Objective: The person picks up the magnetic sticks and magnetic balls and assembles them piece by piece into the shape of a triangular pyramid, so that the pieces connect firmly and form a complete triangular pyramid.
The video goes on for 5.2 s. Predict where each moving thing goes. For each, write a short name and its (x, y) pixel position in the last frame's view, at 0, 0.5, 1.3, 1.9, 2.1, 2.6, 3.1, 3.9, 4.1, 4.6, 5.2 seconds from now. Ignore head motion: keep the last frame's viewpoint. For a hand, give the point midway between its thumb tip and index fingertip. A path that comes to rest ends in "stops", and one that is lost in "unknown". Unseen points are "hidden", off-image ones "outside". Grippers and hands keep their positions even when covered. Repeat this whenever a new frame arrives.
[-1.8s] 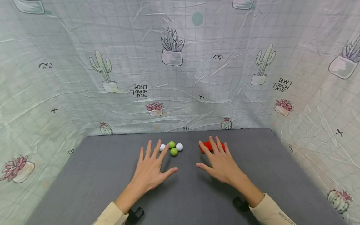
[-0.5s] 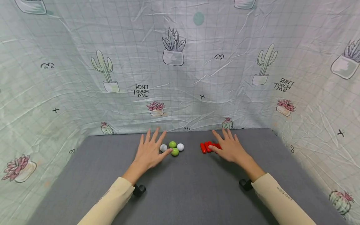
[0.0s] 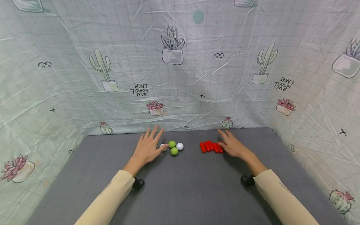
white magnetic ball: (163, 148) (163, 148) (162, 148) (160, 152) (160, 155) (161, 163) (165, 171) (172, 178) (172, 179) stops
red magnetic stick: (224, 146) (224, 146) (223, 146) (224, 144) (224, 144) (224, 147) (219, 151) (212, 158) (209, 161) (202, 166) (192, 172)
left hand: (164, 137) (164, 142) (164, 148) (162, 153) (161, 155) (163, 164) (167, 173) (174, 179) stops
right hand: (218, 136) (222, 138) (221, 145) (223, 145) (222, 145) (222, 148) (218, 153) (212, 160) (208, 162) (201, 167) (191, 173)

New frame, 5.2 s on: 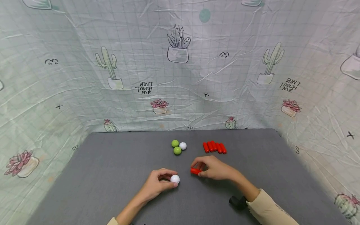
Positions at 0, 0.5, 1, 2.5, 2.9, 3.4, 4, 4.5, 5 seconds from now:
red magnetic stick: (196, 171) (190, 176) (186, 180) stops
right hand: (194, 173) (188, 177) (185, 181) (187, 180) (190, 159) (186, 146) stops

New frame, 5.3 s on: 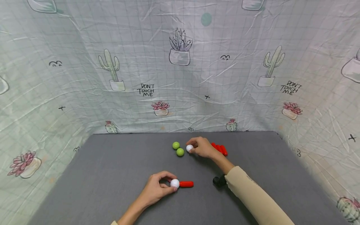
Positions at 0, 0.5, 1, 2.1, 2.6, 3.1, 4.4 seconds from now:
white magnetic ball: (190, 148) (192, 151) (196, 159) (201, 180) (199, 182) stops
right hand: (187, 149) (189, 152) (193, 160) (199, 182) stops

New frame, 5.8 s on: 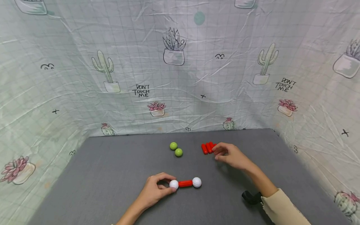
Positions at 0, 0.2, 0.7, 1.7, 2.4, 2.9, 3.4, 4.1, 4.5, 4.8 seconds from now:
red magnetic stick: (222, 149) (222, 149) (222, 149) (223, 148) (224, 145) (217, 147) (209, 152) (196, 162) (192, 167) (191, 169)
right hand: (214, 156) (218, 148) (221, 148) (223, 147) (223, 145) (216, 148) (209, 154) (195, 163) (191, 167) (190, 169)

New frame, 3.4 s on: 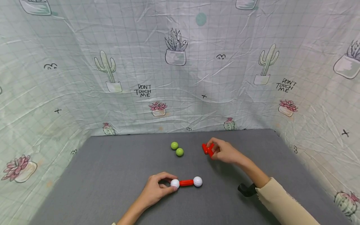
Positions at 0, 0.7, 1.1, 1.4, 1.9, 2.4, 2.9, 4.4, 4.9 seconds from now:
red magnetic stick: (210, 152) (198, 161) (194, 166) (192, 169) (191, 170) stops
right hand: (210, 154) (196, 163) (193, 166) (191, 168) (190, 170) (190, 170) (190, 170) (182, 149) (179, 152)

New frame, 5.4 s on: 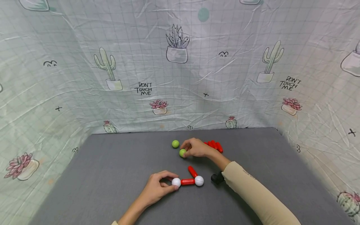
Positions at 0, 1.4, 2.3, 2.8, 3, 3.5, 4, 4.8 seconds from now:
green magnetic ball: (183, 153) (189, 159) (188, 161) stops
right hand: (181, 154) (185, 161) (185, 163) (185, 163) (185, 163) (184, 163) (186, 161) (207, 144)

